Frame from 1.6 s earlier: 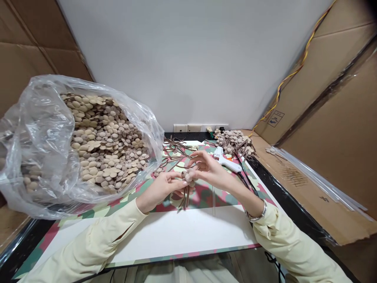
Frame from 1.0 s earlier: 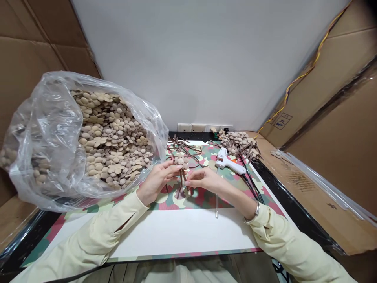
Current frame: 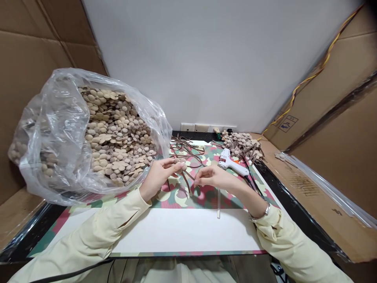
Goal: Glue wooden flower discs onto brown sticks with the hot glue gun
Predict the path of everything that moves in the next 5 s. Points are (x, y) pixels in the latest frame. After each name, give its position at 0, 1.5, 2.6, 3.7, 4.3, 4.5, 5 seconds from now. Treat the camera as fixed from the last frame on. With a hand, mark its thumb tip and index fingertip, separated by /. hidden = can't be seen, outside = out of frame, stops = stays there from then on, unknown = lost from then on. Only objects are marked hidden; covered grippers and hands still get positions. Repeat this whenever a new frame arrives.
white hot glue gun: (230, 164) (230, 164) (230, 164) (230, 164) (230, 164) (225, 162) (229, 153)
small flower with brown stems: (181, 167) (191, 166) (202, 159) hidden hidden hidden hidden
left hand: (185, 164)/(185, 165) (180, 179)/(193, 174) (191, 179)/(192, 181) (189, 171)/(188, 176) (133, 141)/(129, 142) (136, 138)/(133, 141) (126, 132)/(126, 136)
right hand: (197, 183)/(195, 187) (202, 171)/(195, 168) (211, 162)/(207, 156) (255, 125)/(255, 125) (235, 171)/(230, 164) (236, 172)/(232, 168) (235, 163)/(233, 159)

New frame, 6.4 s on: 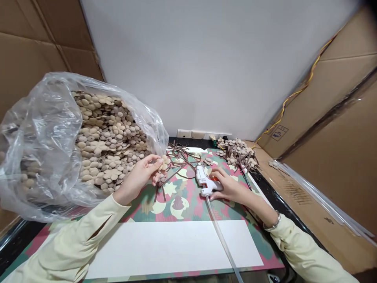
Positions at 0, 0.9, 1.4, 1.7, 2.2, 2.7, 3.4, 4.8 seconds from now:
white hot glue gun: (205, 182) (208, 184) (208, 184) (208, 184) (205, 183) (230, 166) (229, 164) (251, 153)
tan wooden flower disc: (165, 162) (165, 162) (164, 159) (169, 162) (174, 174) (170, 169) (203, 177) (189, 156)
thin bent brown stick: (186, 172) (186, 172) (186, 172) (186, 172) (186, 172) (195, 174) (206, 159) (200, 167)
small greyish flower disc: (208, 161) (232, 145) hidden hidden hidden hidden hidden hidden
left hand: (166, 160)/(166, 162) (165, 160)/(166, 161) (167, 163)/(165, 165) (169, 165)/(169, 167) (174, 170)/(175, 177) (168, 168)/(171, 172) (204, 173)/(205, 177) (190, 155)/(190, 159)
right hand: (212, 197)/(209, 179) (233, 148)/(234, 145) (264, 150)/(265, 148) (259, 159)/(256, 157) (225, 190)/(216, 183) (222, 179)/(234, 196) (221, 174)/(230, 184) (240, 162)/(242, 168)

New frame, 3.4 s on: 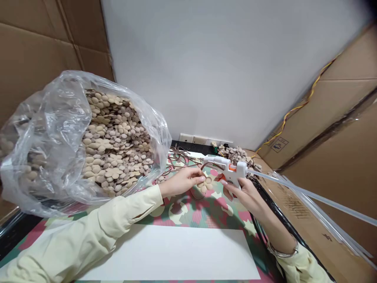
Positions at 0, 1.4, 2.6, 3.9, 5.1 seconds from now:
white hot glue gun: (232, 171) (254, 162) (215, 185) stops
tan wooden flower disc: (205, 182) (191, 161) (181, 180) stops
thin bent brown stick: (209, 164) (197, 174) stops
left hand: (206, 178)/(206, 183) (193, 159)/(192, 164) (179, 181)/(179, 188) stops
right hand: (222, 180)/(231, 191) (242, 170)/(243, 177) (212, 199)/(222, 212) (212, 200)/(227, 217) (213, 199)/(227, 216)

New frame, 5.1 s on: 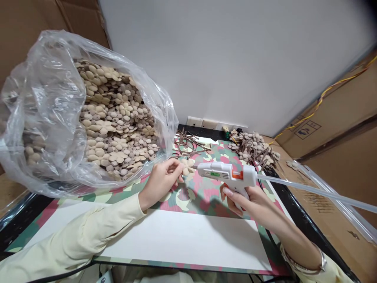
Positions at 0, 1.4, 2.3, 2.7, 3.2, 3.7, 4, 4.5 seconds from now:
white hot glue gun: (232, 175) (236, 170) (249, 174) stops
tan wooden flower disc: (188, 167) (187, 167) (173, 150) (182, 157) (185, 157) (198, 167) (209, 179) (211, 190)
thin bent brown stick: (206, 161) (206, 161) (193, 158) (184, 171) (203, 180) (204, 180) (201, 189) (200, 195)
left hand: (185, 166)/(185, 173) (184, 163)/(182, 171) (171, 151)/(171, 156) (177, 157)/(180, 160) (182, 158)/(183, 161) (194, 168)/(197, 172) (204, 178)/(205, 186) (208, 187)/(207, 196)
right hand: (225, 189)/(239, 208) (230, 183)/(240, 197) (208, 169)/(202, 168) (202, 170)/(206, 172) (207, 171)/(210, 172) (208, 169)/(210, 165) (205, 168)/(203, 164) (203, 174)/(204, 180)

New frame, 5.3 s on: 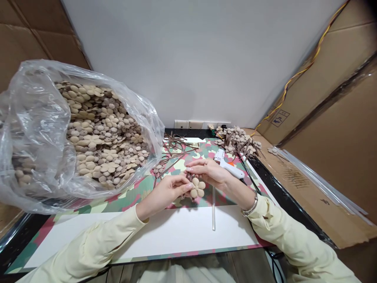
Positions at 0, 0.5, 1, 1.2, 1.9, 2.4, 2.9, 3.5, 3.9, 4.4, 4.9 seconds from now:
tan wooden flower disc: (197, 188) (198, 190) (178, 163) (182, 167) (185, 169) (186, 170) (184, 165) (184, 171) (185, 172) (186, 174) (183, 175)
thin bent brown stick: (188, 179) (191, 177) (191, 177) (182, 181) (180, 185) (183, 185) (183, 183) (187, 186) (189, 189) (190, 189) (194, 189)
left hand: (195, 185)/(194, 192) (197, 188)/(196, 194) (177, 163)/(177, 167) (180, 168)/(181, 172) (182, 171)/(183, 176) (183, 172)/(184, 176) (180, 169)/(182, 171) (184, 172)/(180, 182) (182, 172)/(181, 181) stops
right hand: (190, 171)/(188, 168) (191, 170)/(191, 171) (197, 170)/(197, 170) (190, 179)/(189, 175) (187, 175)/(187, 173) (186, 175)/(192, 166) (188, 173)/(183, 166) (186, 171)/(181, 177) (189, 179)/(185, 174) (191, 179)/(189, 180) (191, 176)/(190, 182)

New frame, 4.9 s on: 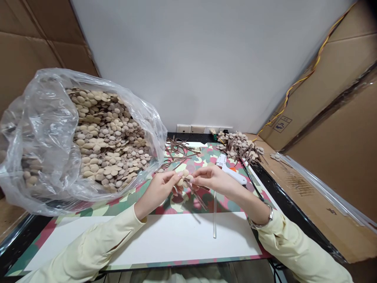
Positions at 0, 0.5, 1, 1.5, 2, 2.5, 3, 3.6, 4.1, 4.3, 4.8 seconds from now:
tan wooden flower disc: (186, 180) (184, 180) (181, 181) (187, 166) (180, 179) (181, 181) (187, 165) (234, 131) hidden hidden hidden
thin bent brown stick: (197, 194) (194, 195) (197, 193) (193, 192) (188, 191) (186, 195) (188, 181) (232, 147) hidden hidden hidden
left hand: (184, 173)/(185, 187) (185, 177)/(181, 192) (182, 175)/(180, 189) (178, 168)/(180, 182) (181, 174)/(180, 184) (180, 171)/(181, 183) (194, 189)/(194, 198) (195, 198)/(182, 209) (195, 205)/(192, 215) (193, 202)/(184, 213) (192, 200)/(166, 219)
right hand: (193, 181)/(192, 187) (188, 180)/(190, 186) (190, 183)/(187, 188) (195, 174)/(193, 175) (193, 179)/(195, 177) (189, 181)/(188, 186) (194, 168)/(190, 168) (240, 133)/(240, 132) (247, 131)/(249, 129) (246, 130)/(247, 126) (183, 157)/(180, 159)

